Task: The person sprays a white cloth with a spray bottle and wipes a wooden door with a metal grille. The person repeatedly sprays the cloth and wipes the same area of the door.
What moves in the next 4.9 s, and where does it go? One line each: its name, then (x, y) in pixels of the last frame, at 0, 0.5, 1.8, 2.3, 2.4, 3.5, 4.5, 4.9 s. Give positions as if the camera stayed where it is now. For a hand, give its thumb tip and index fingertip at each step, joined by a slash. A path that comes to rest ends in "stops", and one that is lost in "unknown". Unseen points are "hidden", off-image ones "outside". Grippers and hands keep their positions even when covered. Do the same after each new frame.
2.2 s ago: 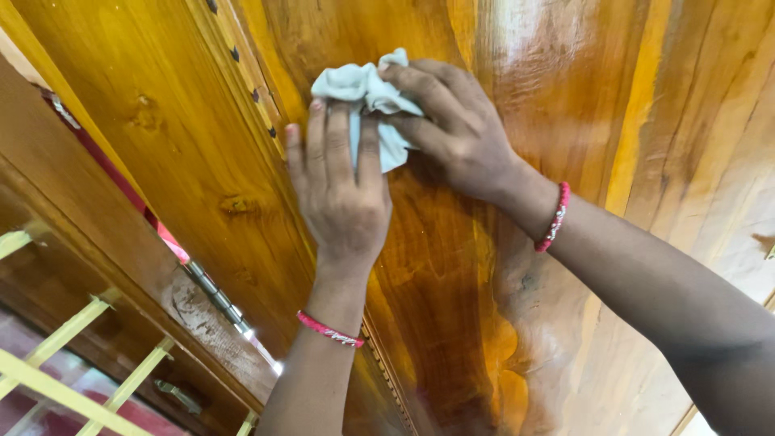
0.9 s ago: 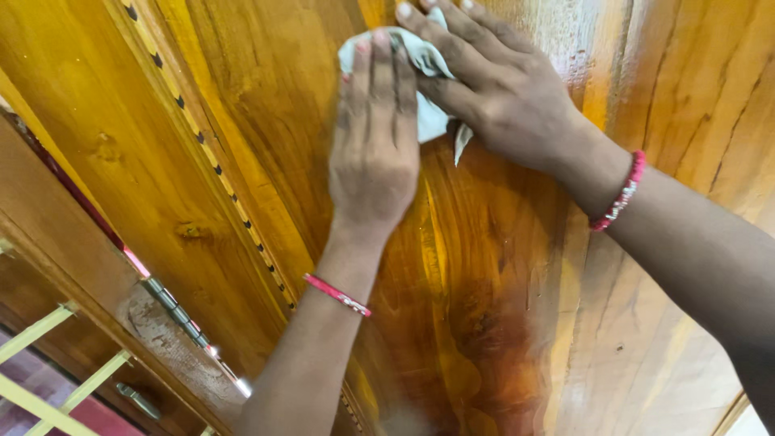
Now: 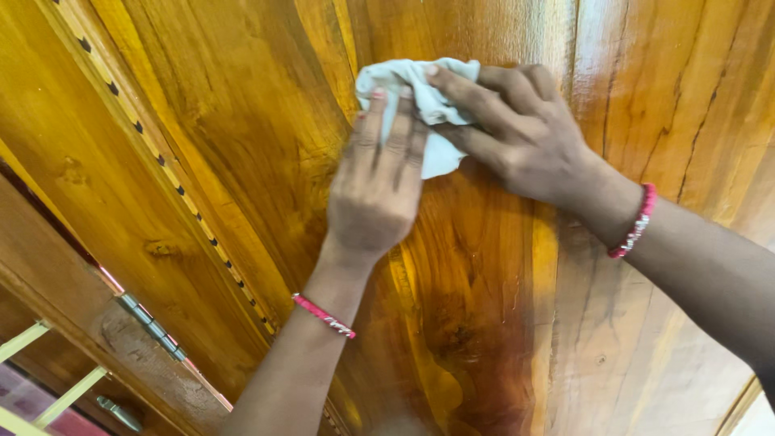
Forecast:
white cloth: (418, 107) (428, 64) (562, 29) (581, 30) (615, 29) (674, 25) (616, 106) (586, 101)
left hand: (424, 139)/(424, 119) (439, 105)/(434, 102) (548, 59)/(556, 42) (564, 59)/(575, 32) (584, 63)/(601, 33) (635, 54)/(656, 26) (586, 138)/(606, 106) (551, 134)/(567, 103)
right hand: (455, 132)/(440, 111) (476, 111)/(458, 85) (594, 72)/(597, 40) (619, 76)/(625, 50) (636, 68)/(648, 36) (672, 82)/(703, 34) (646, 138)/(637, 109) (593, 144)/(593, 107)

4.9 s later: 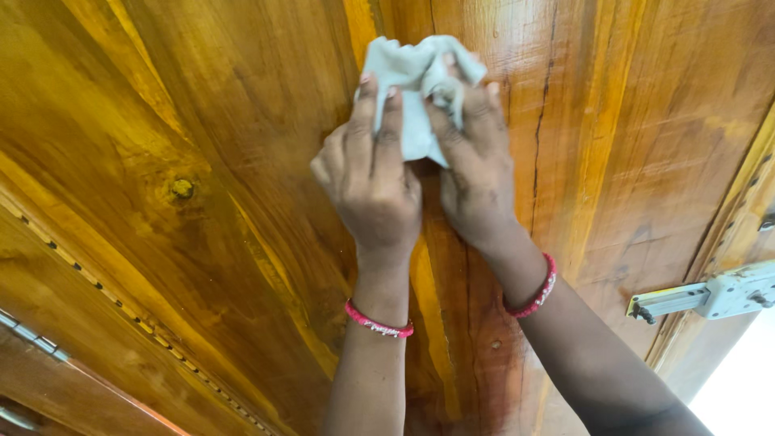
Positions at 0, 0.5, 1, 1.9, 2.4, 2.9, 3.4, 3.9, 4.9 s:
white cloth: (419, 92) (393, 108) (373, 106) (301, 138) (248, 147) (187, 154) (141, 167) (97, 186) (129, 237)
left hand: (392, 127)/(397, 95) (373, 145)/(376, 116) (353, 138)/(355, 113) (287, 168)/(283, 157) (228, 174)/(228, 154) (174, 182)/(170, 166) (143, 194)/(137, 177) (94, 214)/(87, 192) (130, 276)/(103, 246)
right hand: (435, 137)/(425, 100) (420, 150)/(400, 116) (393, 141)/(376, 109) (333, 167)/(304, 147) (278, 175)/(254, 153) (223, 182)/(204, 163) (184, 205)/(164, 178) (155, 229)/(121, 195) (158, 263)/(159, 248)

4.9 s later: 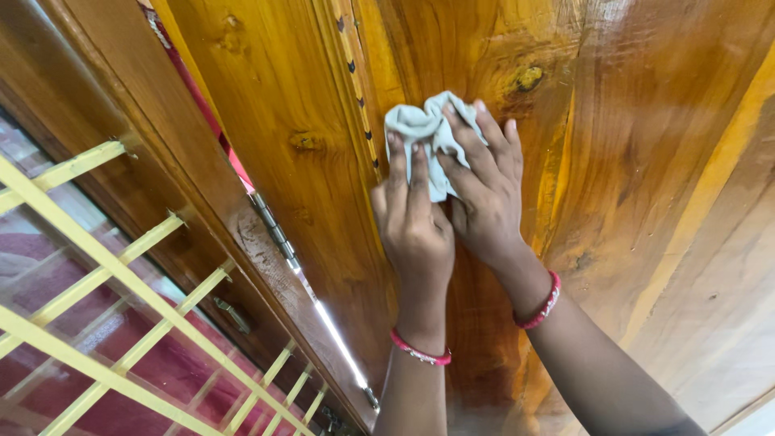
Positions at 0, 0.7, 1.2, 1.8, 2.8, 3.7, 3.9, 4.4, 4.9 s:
white cloth: (430, 138) (462, 154) (437, 161) (465, 160) (503, 144) (583, 84) (567, 93) (605, 68) (635, 47)
left hand: (430, 179)/(422, 142) (452, 191)/(449, 154) (440, 198)/(433, 167) (460, 202)/(458, 165) (518, 188)/(507, 154) (572, 149)/(576, 106) (571, 146)/(572, 112) (597, 124)/(587, 95) (631, 105)/(616, 59)
right hand: (447, 170)/(442, 156) (470, 173)/(468, 158) (445, 192)/(446, 177) (472, 188)/(474, 178) (516, 180)/(512, 157) (615, 115)/(607, 89) (600, 121)/(587, 102) (644, 87)/(622, 68) (673, 74)/(652, 50)

